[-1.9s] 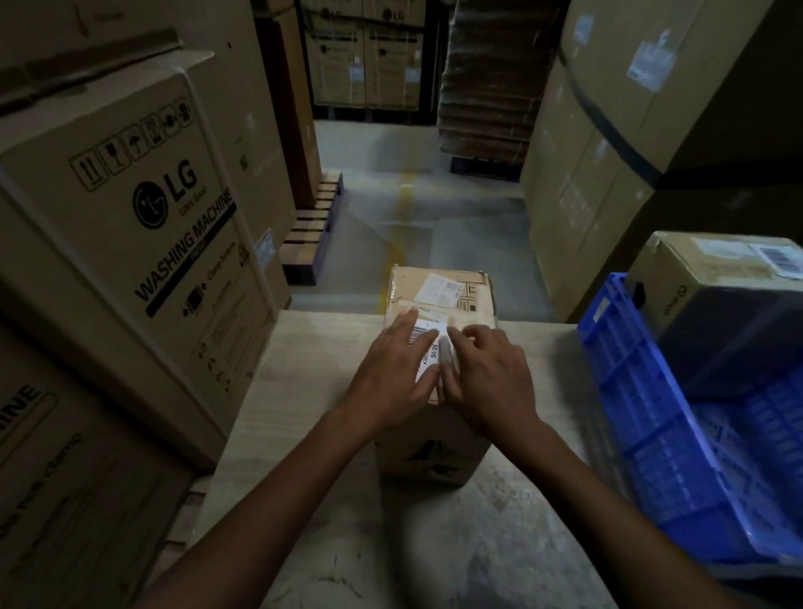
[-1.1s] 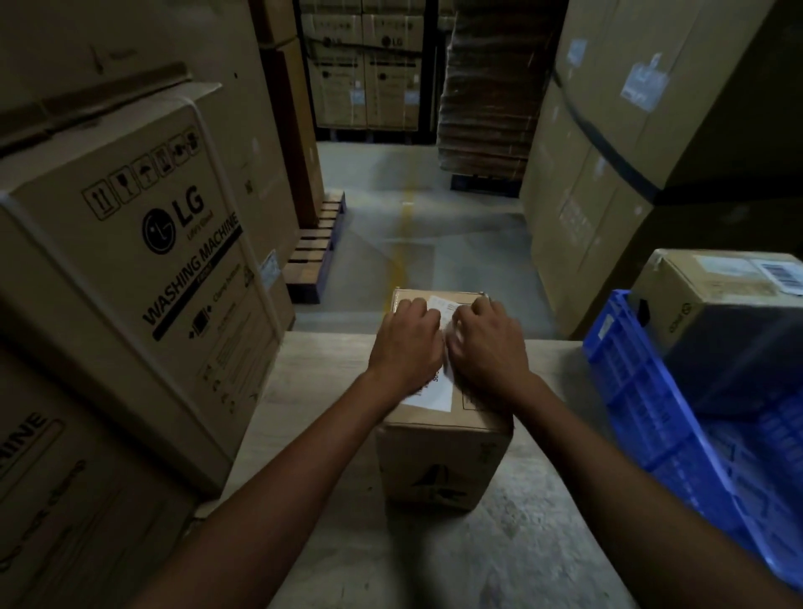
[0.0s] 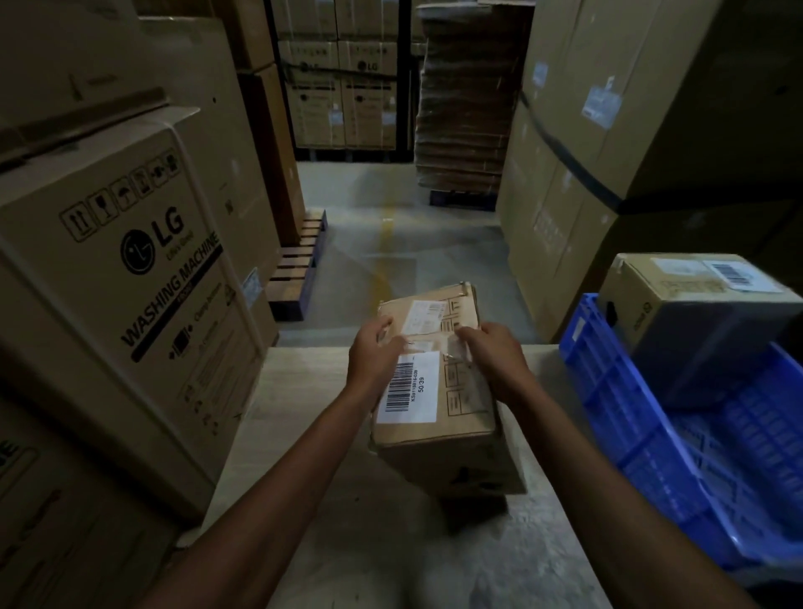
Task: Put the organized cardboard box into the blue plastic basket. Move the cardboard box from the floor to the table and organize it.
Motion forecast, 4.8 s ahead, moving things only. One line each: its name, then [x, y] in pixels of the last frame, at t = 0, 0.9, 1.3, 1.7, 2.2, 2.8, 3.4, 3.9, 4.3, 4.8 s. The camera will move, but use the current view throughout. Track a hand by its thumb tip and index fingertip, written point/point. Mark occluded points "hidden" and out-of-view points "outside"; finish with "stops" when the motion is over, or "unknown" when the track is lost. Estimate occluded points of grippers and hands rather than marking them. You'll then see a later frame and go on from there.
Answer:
cardboard box with white barcode label: [442, 389] [459, 379] [468, 376] [539, 319] outside outside [771, 415] [771, 412] [779, 402] [779, 402]
left hand: [399, 335]/[388, 313] [494, 412]/[475, 378] [430, 343]/[404, 313] [475, 263]/[449, 220] [786, 178]/[724, 134] outside [773, 398]/[763, 352] outside/[780, 362] outside outside
right hand: [459, 327]/[455, 335] [490, 345]/[520, 320] [520, 351]/[542, 350] [627, 268]/[632, 269] outside outside outside outside outside outside

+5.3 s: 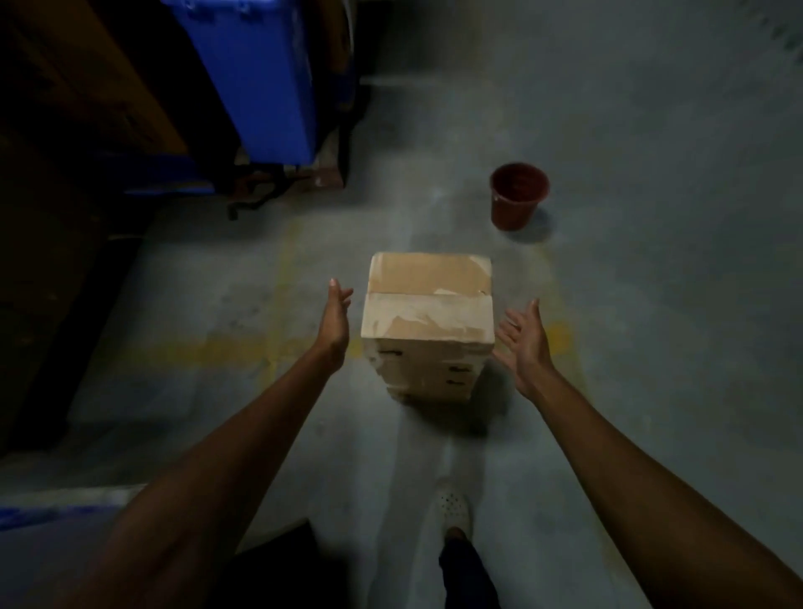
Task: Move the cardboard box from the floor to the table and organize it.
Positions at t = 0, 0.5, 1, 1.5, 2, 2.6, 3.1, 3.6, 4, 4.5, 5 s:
PICO cardboard box with torn surface: [428, 308] [429, 307] [389, 376] outside outside outside outside outside outside stops
left hand: [335, 281]/[353, 291] [363, 307]/[377, 318] [277, 368]/[312, 362] outside unknown
right hand: [531, 302]/[503, 311] [509, 305]/[485, 318] [453, 298]/[443, 310] outside outside outside outside outside unknown

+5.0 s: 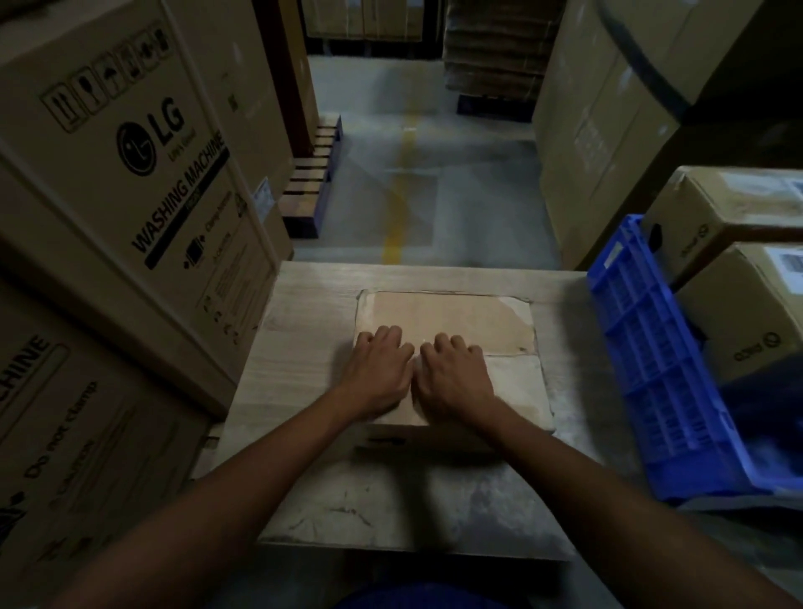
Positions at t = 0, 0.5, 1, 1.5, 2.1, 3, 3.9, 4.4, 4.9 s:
left hand: [415, 359]/[410, 354] [427, 327]/[421, 296] [444, 337]/[443, 310] [451, 369]/[448, 341] [457, 393]/[456, 378] [480, 377]/[475, 362] [467, 345]/[475, 320] [450, 340]/[438, 300] [390, 283]/[364, 270]
right hand: [416, 363]/[427, 355] [420, 342]/[430, 307] [443, 341]/[468, 304] [456, 368]/[468, 340] [465, 383]/[470, 357] [484, 379]/[512, 344] [468, 356]/[489, 320] [460, 343]/[484, 305] [518, 289]/[548, 287]

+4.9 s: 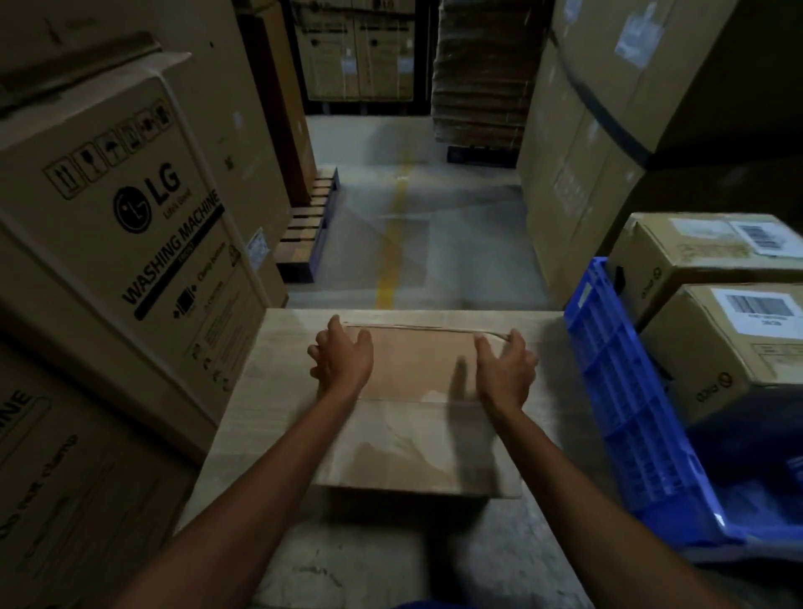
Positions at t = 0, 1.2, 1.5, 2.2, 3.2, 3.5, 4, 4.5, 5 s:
PICO cardboard box with torn surface: [420, 408] [395, 390] stops
left hand: [359, 330]/[335, 318] [351, 412]/[347, 382] [352, 378]/[352, 348] [383, 351]/[383, 324] [404, 404]/[405, 396] [429, 391]/[427, 376] [444, 375]/[444, 360] [425, 355]/[427, 331] [357, 326]/[335, 302]
right hand: [482, 334]/[513, 330] [372, 439]/[380, 393] [358, 378]/[371, 350] [384, 356]/[398, 327] [431, 409]/[437, 405] [442, 393]/[460, 369] [448, 380]/[462, 360] [433, 354]/[452, 335] [454, 347]/[483, 337]

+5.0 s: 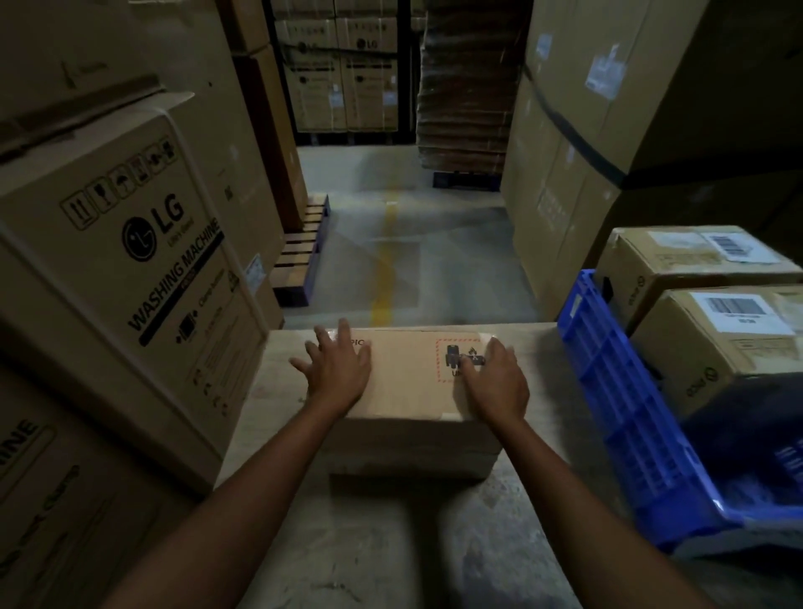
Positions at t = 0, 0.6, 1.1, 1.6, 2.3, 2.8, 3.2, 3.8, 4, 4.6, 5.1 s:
PICO cardboard box with torn surface: [412, 399] [413, 386] [408, 418] [409, 411] stops
left hand: [366, 341]/[344, 320] [339, 337]/[334, 349] [345, 445]/[342, 436] [368, 442]/[367, 435] [374, 422]/[368, 399] [385, 386]/[382, 355] [400, 379]/[393, 348] [434, 388]/[432, 366] [437, 398]/[435, 377] [440, 421]/[437, 411] [448, 442]/[445, 440]
right hand: [460, 357]/[486, 347] [481, 341]/[500, 345] [445, 440]/[463, 425] [386, 441]/[395, 440] [381, 423]/[393, 402] [374, 397]/[389, 358] [387, 392]/[412, 350] [430, 397]/[449, 363] [438, 408]/[448, 375] [446, 425]/[453, 397] [461, 449]/[466, 421]

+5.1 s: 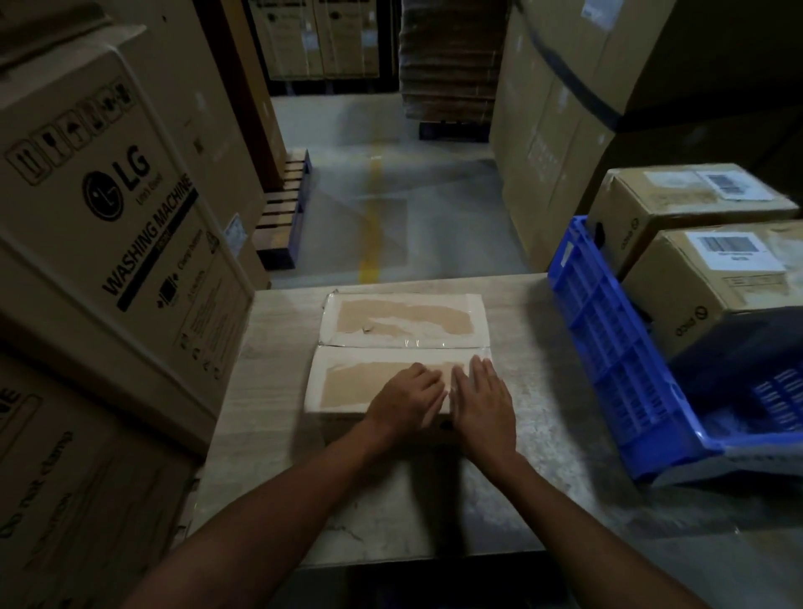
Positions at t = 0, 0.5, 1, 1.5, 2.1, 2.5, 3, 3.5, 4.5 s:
PICO cardboard box with torn surface: [401, 364] [401, 364] [401, 364] [406, 366] [400, 330] [391, 354] stops
left hand: [440, 390]/[438, 388] [438, 351]/[435, 323] [410, 335]/[402, 302] [377, 312]/[348, 295] [331, 280]/[319, 284] [332, 367]/[334, 356] [352, 354]/[347, 349] [357, 331]/[352, 325] [396, 342]/[396, 327]
right hand: [454, 396]/[458, 370] [444, 345]/[459, 318] [415, 333]/[436, 303] [440, 317]/[467, 303] [467, 272]/[480, 287] [439, 342]/[445, 334] [359, 343]/[370, 332] [365, 337]/[377, 312] [420, 339]/[431, 329]

